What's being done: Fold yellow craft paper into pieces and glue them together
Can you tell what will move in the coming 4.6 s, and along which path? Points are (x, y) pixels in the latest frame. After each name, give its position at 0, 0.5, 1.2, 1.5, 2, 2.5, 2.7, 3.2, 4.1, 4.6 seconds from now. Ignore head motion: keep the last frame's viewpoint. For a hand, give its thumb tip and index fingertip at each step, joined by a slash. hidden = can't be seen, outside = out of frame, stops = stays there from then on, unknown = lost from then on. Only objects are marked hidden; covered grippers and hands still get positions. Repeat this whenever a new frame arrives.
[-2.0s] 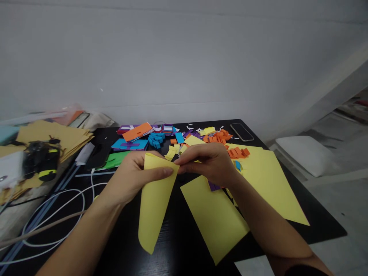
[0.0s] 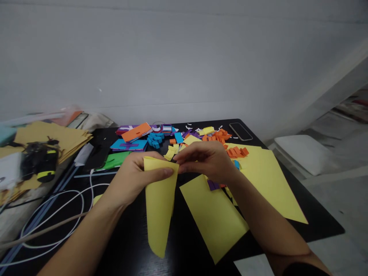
folded yellow paper sheet: (160, 202) (161, 192) (163, 191) (165, 179) (164, 198) (169, 145) (157, 158) (180, 174) (186, 187) (187, 188)
left hand: (173, 169)/(166, 169) (172, 162)/(168, 163) (154, 144)/(152, 147) (157, 145)/(156, 147) (173, 158)/(171, 163) (144, 144)/(140, 146) (142, 142)/(140, 143) (162, 154)/(158, 162) (167, 168)/(168, 155) (164, 170)/(169, 157)
right hand: (178, 172)/(177, 162) (172, 165)/(174, 165) (179, 154)/(180, 155) (181, 149)/(182, 150) (173, 157)/(174, 154) (204, 129)/(204, 134) (188, 163)/(186, 159) (173, 162)/(173, 150) (171, 165)/(175, 154) (171, 169)/(175, 155)

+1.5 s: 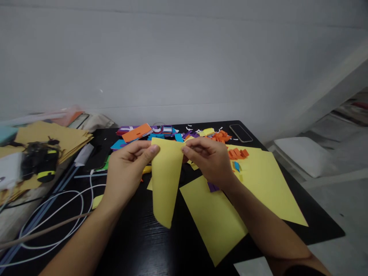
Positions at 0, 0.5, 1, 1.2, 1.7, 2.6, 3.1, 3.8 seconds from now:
folded yellow paper sheet: (166, 180) (165, 199) (170, 146) (158, 159) (181, 176) (187, 188) stops
left hand: (158, 146)/(157, 148) (174, 159)/(172, 164) (145, 145)/(142, 147) (144, 143)/(142, 144) (163, 155)/(159, 163) (169, 169)/(170, 156) (166, 171)/(170, 158) (167, 173)/(171, 161)
right hand: (182, 150)/(183, 151) (174, 159)/(175, 156) (205, 131)/(205, 135) (189, 164)/(187, 160) (174, 163)/(175, 151) (173, 166)/(176, 155) (172, 170)/(176, 156) (171, 172)/(176, 157)

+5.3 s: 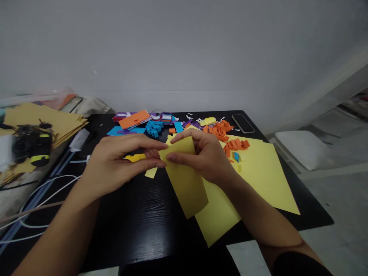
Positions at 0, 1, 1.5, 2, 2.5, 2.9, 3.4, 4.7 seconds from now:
folded yellow paper sheet: (185, 176) (181, 170) (176, 163) (175, 171) (158, 190) (156, 202) (159, 252) (156, 202)
left hand: (165, 162)/(167, 148) (156, 146)/(153, 152) (156, 144)/(152, 151) (161, 145)/(159, 148) (139, 170)/(132, 182) (137, 198)/(139, 190) outside/(153, 269) (159, 232)/(161, 214)
right hand: (167, 160)/(173, 144) (177, 137)/(179, 143) (181, 129)/(182, 145) (163, 148)/(171, 156) (179, 180)/(186, 185) (177, 195)/(176, 184) (182, 267)/(169, 263) (166, 231)/(158, 217)

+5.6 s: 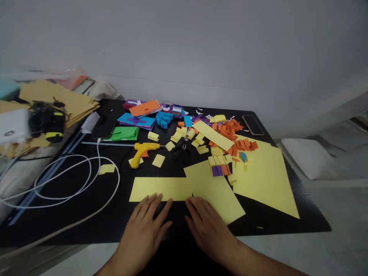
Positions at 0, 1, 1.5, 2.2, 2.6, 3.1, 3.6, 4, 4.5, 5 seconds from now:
left hand: (168, 219)/(172, 200) (139, 223)/(136, 200) (141, 221)/(135, 200) (141, 220)/(135, 201) (150, 202)/(148, 196) (158, 195)/(153, 196) (164, 197)/(154, 197) (161, 197)/(150, 201) (142, 197)/(135, 204) (132, 197)/(122, 205)
right hand: (189, 214)/(185, 201) (146, 218)/(147, 201) (181, 211)/(177, 199) (195, 210)/(190, 200) (169, 201)/(171, 203) (165, 199)/(169, 201) (184, 198)/(186, 202) (188, 199)/(190, 203) stops

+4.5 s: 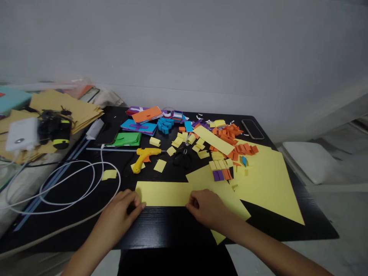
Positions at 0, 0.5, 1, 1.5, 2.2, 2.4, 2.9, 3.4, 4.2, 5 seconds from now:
folded yellow paper sheet: (164, 194) (163, 193) (163, 193) (163, 193) (163, 193) (162, 194) (165, 193) (175, 171) (180, 173) (178, 193)
left hand: (144, 202)/(137, 209) (134, 202)/(124, 210) (130, 203)/(122, 210) (130, 203)/(122, 210) (129, 203)/(122, 210) (129, 203)/(122, 210) (150, 182)/(140, 196) (137, 149)/(140, 160) unknown
right hand: (190, 204)/(191, 208) (190, 204)/(192, 208) (190, 204)/(193, 209) (196, 205)/(198, 209) (182, 204)/(182, 206) (181, 196)/(175, 190) (180, 194)/(173, 184) (188, 173)/(190, 174) (198, 184)/(189, 176) (188, 186)/(179, 177)

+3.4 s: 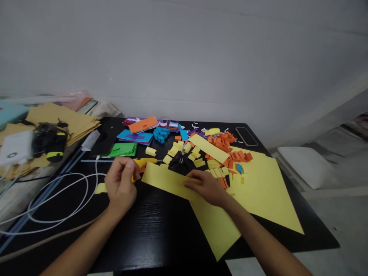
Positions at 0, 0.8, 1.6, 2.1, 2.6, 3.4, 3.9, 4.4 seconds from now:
folded yellow paper sheet: (171, 182) (175, 183) (174, 205) (177, 205) (177, 205) (177, 205) (175, 202) (175, 207)
right hand: (184, 184)/(186, 184) (194, 195)/(185, 187) (184, 197)/(175, 188) (182, 196)/(175, 189) (181, 196)/(175, 189) (181, 196)/(175, 189) (185, 192)/(176, 179) (180, 200)/(166, 196)

